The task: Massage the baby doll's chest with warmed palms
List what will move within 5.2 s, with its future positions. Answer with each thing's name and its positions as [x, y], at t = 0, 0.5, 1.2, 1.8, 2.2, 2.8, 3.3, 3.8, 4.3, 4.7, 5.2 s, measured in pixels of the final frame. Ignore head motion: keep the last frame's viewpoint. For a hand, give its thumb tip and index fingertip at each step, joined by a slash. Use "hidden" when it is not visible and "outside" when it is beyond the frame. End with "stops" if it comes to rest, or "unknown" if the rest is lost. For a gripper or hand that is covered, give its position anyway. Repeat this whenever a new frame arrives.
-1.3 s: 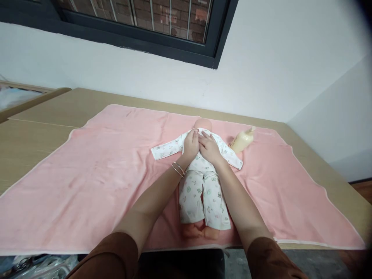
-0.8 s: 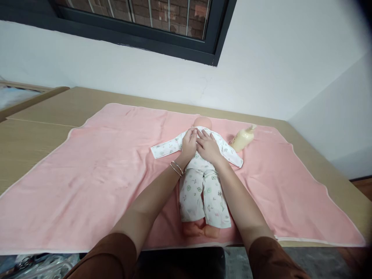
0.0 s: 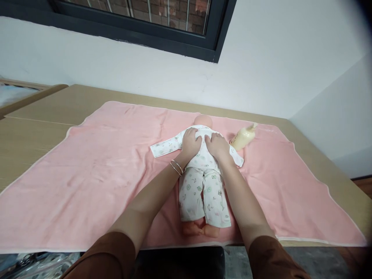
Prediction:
left hand: [199, 137]/[200, 131] [201, 136]/[201, 130] [201, 137]/[199, 131] [201, 136]/[201, 134] [202, 137]/[203, 138] [200, 136]/[199, 134] [200, 136]/[199, 131] [201, 137]/[202, 131] [201, 137]/[202, 135] [201, 137]/[202, 131] [202, 137]/[201, 132]

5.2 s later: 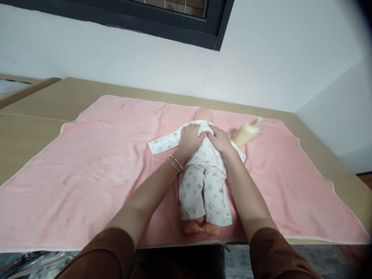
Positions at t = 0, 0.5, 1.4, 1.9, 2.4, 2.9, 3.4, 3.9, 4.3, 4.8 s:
right hand: [207, 132]/[207, 125] [208, 132]/[210, 138] [208, 131]/[210, 130] [209, 132]/[208, 127] [209, 133]/[208, 132] [209, 135]/[207, 136] [208, 132]/[207, 129] stops

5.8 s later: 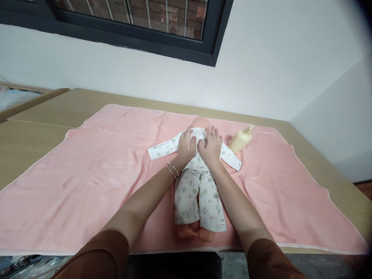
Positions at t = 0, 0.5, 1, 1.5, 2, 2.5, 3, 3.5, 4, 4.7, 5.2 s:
left hand: [194, 134]/[192, 126] [208, 156]/[202, 151] [199, 169]/[202, 174] [202, 183]/[208, 187] [213, 193]/[211, 186] [220, 191]/[215, 186] [253, 173]/[251, 168] [233, 128]/[241, 130] [228, 131]/[238, 133] [201, 112]/[224, 114] unknown
right hand: [200, 141]/[203, 131] [214, 133]/[209, 129] [254, 129]/[252, 119] [252, 128]/[256, 127] [250, 128]/[253, 125] [245, 127]/[249, 126] [246, 127]/[249, 125] [249, 128]/[248, 124] [248, 127]/[245, 125] [198, 146]/[190, 125] [217, 186]/[225, 131]

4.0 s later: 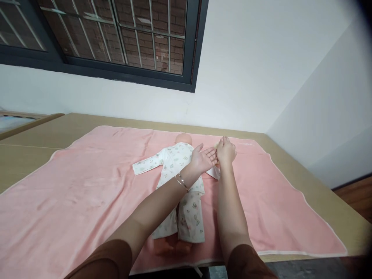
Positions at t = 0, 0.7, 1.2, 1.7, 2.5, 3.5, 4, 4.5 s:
left hand: [204, 144]/[214, 145] [169, 129]/[191, 130] unknown
right hand: [221, 140]/[219, 138] [166, 157]/[161, 140] [167, 183]/[166, 142] [164, 162]/[159, 137] [183, 153]/[179, 149] [178, 159]/[175, 151] [178, 159]/[176, 151] [185, 153]/[185, 148]

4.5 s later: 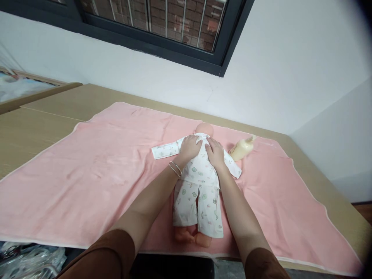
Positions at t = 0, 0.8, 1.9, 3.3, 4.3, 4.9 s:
left hand: [200, 141]/[200, 139] [202, 149]/[200, 148] [203, 148]/[198, 143] [202, 143]/[199, 141] [204, 146]/[200, 142] [203, 142]/[200, 141]
right hand: [206, 144]/[205, 138] [207, 148]/[205, 151] [207, 147]/[205, 147] [207, 144]/[206, 143] stops

